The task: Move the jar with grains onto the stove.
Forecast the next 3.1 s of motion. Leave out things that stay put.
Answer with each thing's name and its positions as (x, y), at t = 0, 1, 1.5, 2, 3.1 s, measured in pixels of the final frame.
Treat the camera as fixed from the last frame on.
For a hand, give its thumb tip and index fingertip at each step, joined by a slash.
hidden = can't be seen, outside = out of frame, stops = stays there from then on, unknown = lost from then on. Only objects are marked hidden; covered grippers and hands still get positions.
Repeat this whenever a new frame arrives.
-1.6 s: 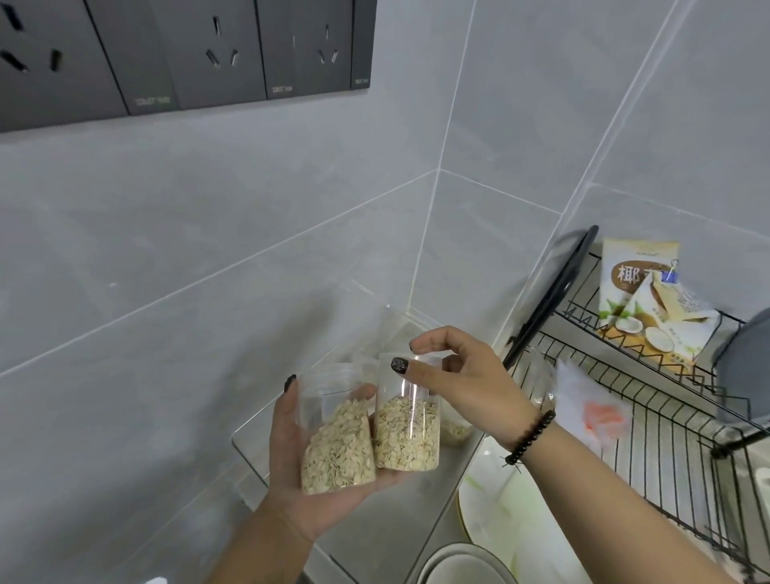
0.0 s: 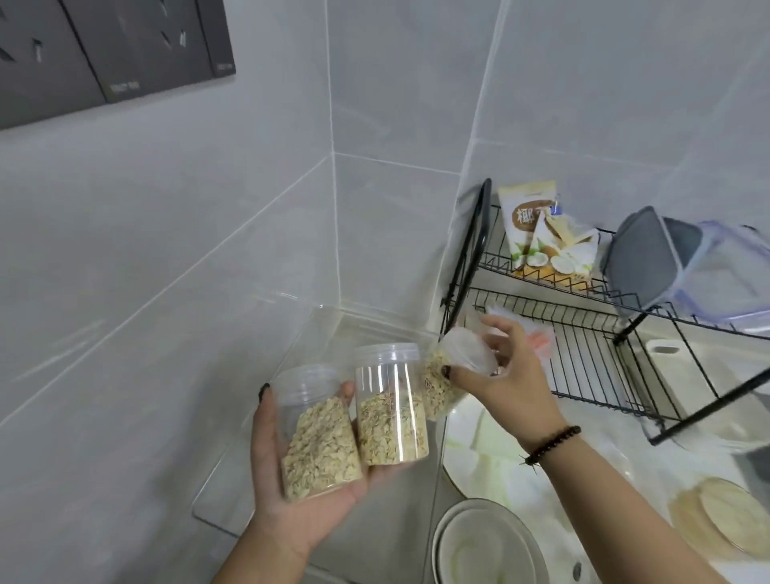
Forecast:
clear jar of oats: (455, 372) outside hidden hidden hidden
right hand: (447, 373)/(475, 319) outside unknown

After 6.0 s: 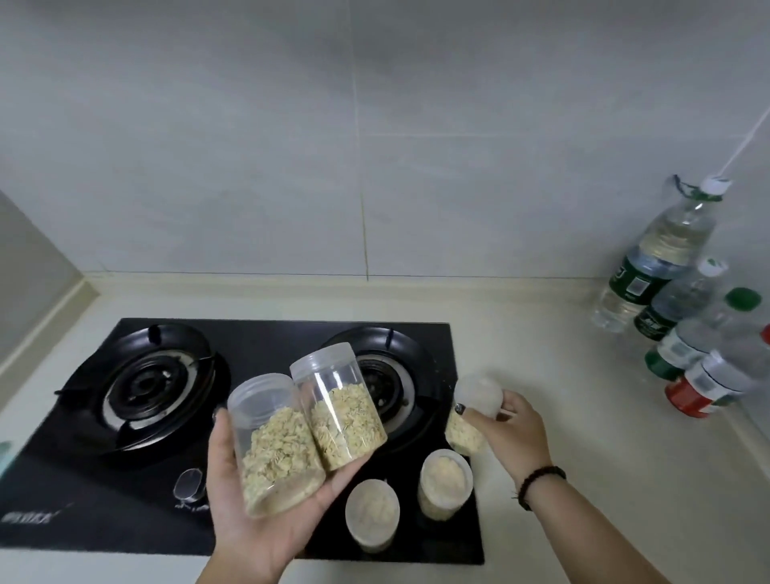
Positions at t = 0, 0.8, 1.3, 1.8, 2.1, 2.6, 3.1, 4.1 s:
clear jar of oats: hidden hidden (306, 496) (251, 497) (256, 482) (294, 459) (291, 467) (297, 482)
clear jar of oats: hidden hidden (377, 464) (325, 458) (335, 423) (354, 419) (348, 436) outside
clear jar of oats: (473, 413) (461, 423) (462, 419) stops
right hand: (459, 411)/(480, 396) (461, 457)/(464, 414) (373, 405)/(370, 363) (322, 435)/(332, 372) (336, 411)/(349, 359) (355, 420)/(366, 365) (349, 444)/(355, 377) (375, 527)/(356, 471)

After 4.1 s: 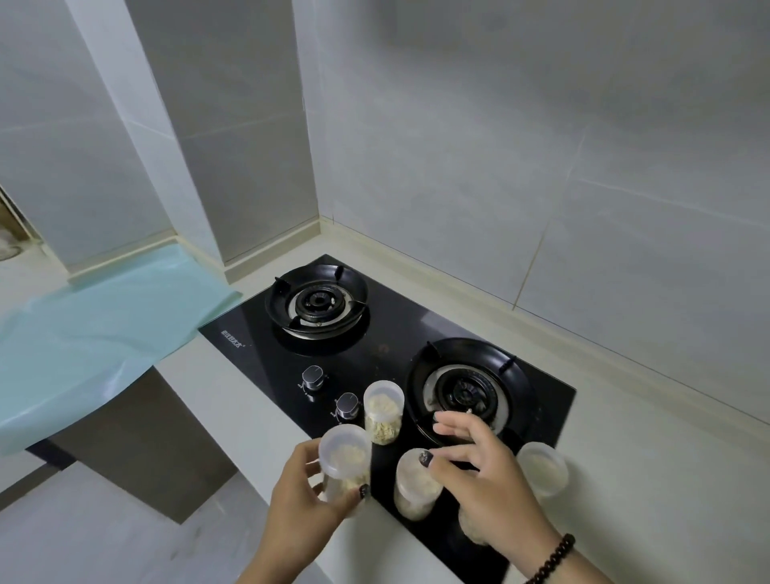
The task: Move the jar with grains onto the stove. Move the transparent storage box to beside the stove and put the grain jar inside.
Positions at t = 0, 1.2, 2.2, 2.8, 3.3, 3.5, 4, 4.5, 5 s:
clear jar of oats: (345, 467) (329, 534) hidden hidden hidden hidden hidden hidden hidden
left hand: (364, 497)/(341, 451) (247, 532)/(231, 505) outside outside outside unknown
right hand: (423, 461)/(430, 415) (342, 499)/(329, 475) outside outside outside outside unknown

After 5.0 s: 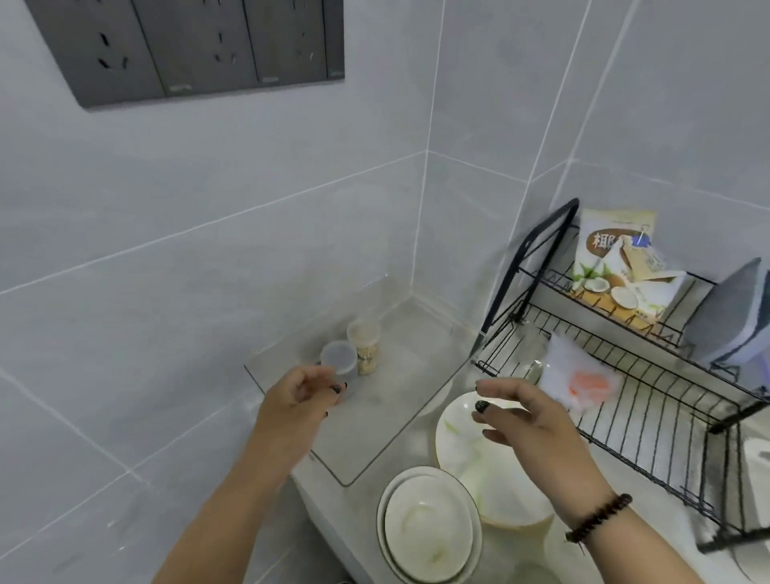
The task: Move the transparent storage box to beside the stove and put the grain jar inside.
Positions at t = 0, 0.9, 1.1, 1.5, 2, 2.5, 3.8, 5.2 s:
jar of gray-purple powder: (339, 367) (347, 366) (346, 367) (336, 367) (358, 337) (408, 386) outside hidden
oat jar with blue label: (365, 346) (368, 343) (366, 346) (372, 341) (414, 316) (483, 350) hidden hidden
left hand: (332, 390)/(337, 372) (351, 367)/(350, 324) (347, 365)/(349, 333) (343, 366)/(340, 330) (350, 309)/(361, 306) (381, 325)/(436, 340) unknown
right hand: (480, 410)/(475, 393) (365, 341)/(370, 312) (355, 350)/(360, 315) (356, 340)/(370, 309) (405, 315)/(420, 287) (484, 364)/(504, 318) unknown

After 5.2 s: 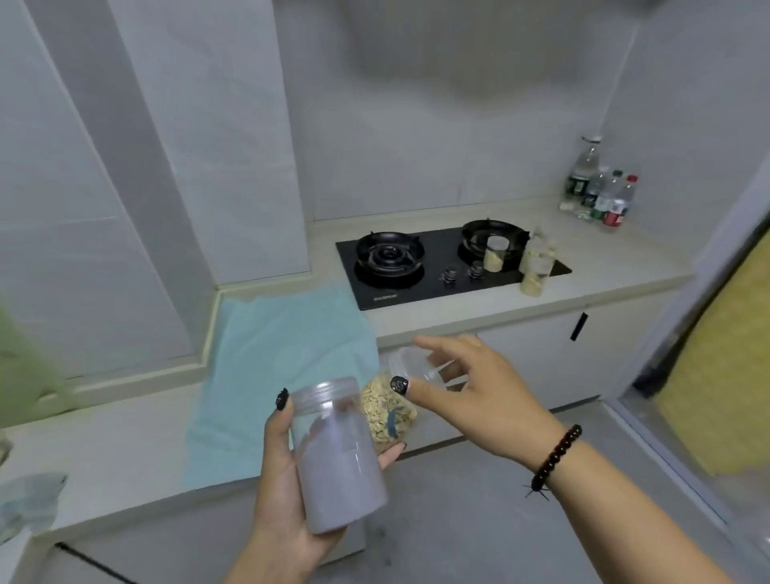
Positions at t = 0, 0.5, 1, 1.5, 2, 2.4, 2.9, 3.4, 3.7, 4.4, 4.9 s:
jar of gray-purple powder: (337, 454) (466, 318) (567, 274) (540, 232) (510, 248) (515, 257) (521, 262) (532, 258) (532, 258) hidden hidden
oat jar with blue label: (399, 397) (514, 290) (601, 249) (568, 210) (577, 212) (567, 239) (574, 244) (595, 235) (611, 228) hidden hidden
left hand: (310, 398)/(362, 391) (466, 274)/(483, 304) (547, 242)/(567, 261) (526, 215)/(544, 223) (516, 245)/(503, 238) (526, 265)/(507, 252) (530, 267)/(503, 261) (529, 266)/(527, 257) (550, 297)/(548, 285) (656, 576)/(654, 566) outside
right hand: (401, 382)/(407, 333) (517, 309)/(508, 271) (588, 246)/(594, 253) (555, 224)/(558, 215) (572, 217)/(581, 208) (559, 255)/(552, 245) (565, 263)/(552, 251) (564, 236)/(549, 225) (546, 257)/(526, 247) (550, 468)/(514, 466) outside

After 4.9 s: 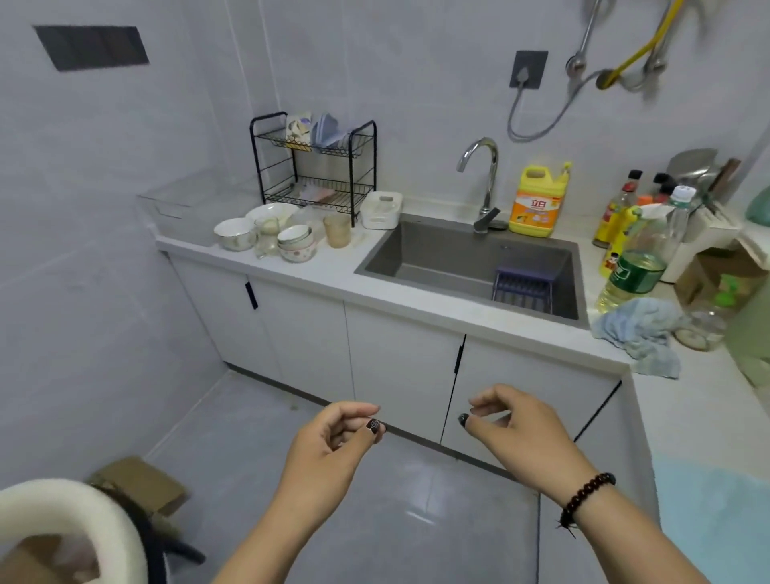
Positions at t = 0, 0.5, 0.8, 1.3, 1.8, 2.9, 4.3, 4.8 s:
transparent storage box: (202, 206) (202, 206) (202, 206) (202, 206) (202, 206) (203, 204) (185, 189) (233, 183)
left hand: (373, 430)/(379, 415) (211, 345)/(216, 332) (159, 294)/(163, 286) (163, 236)/(167, 231) (165, 197)/(167, 191) (147, 181)/(148, 174) (139, 148)/(148, 141) unknown
right hand: (461, 412)/(466, 401) (309, 312)/(305, 308) (227, 262)/(227, 258) (221, 220)/(227, 211) (213, 186)/(221, 183) (215, 201)/(214, 194) (210, 189)/(211, 165) (261, 194)/(252, 159)

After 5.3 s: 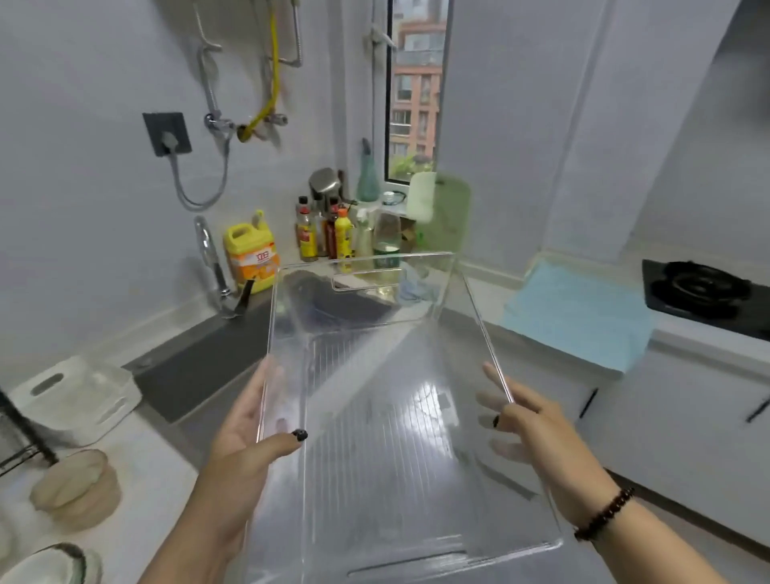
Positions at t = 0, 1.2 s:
transparent storage box: (391, 427) (665, 356)
left hand: (307, 438)/(276, 354) (594, 332)/(610, 290)
right hand: (493, 414)/(475, 371) (763, 400)/outside

